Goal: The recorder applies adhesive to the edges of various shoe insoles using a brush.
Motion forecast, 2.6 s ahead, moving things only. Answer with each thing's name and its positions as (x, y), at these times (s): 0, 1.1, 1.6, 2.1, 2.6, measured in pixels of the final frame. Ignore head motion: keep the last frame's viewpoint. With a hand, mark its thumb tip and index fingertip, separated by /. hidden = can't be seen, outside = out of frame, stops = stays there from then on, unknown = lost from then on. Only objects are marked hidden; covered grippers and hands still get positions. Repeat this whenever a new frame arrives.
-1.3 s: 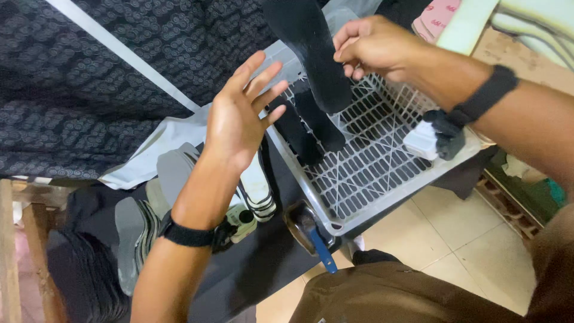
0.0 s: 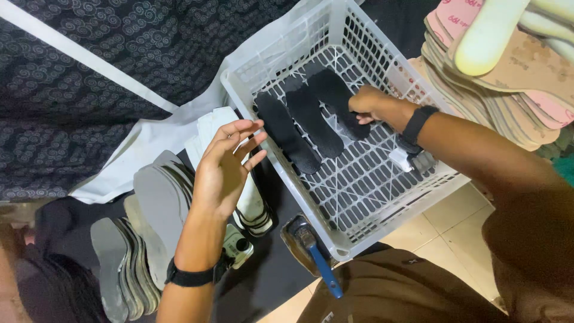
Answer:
black shoe insole: (338, 101) (338, 95) (331, 134) hidden hidden
left hand: (234, 136)/(247, 125) (231, 155)/(243, 144) (181, 320)/(195, 298) outside outside
right hand: (351, 109)/(352, 109) (350, 108)/(353, 90) (395, 138)/(381, 109) outside outside

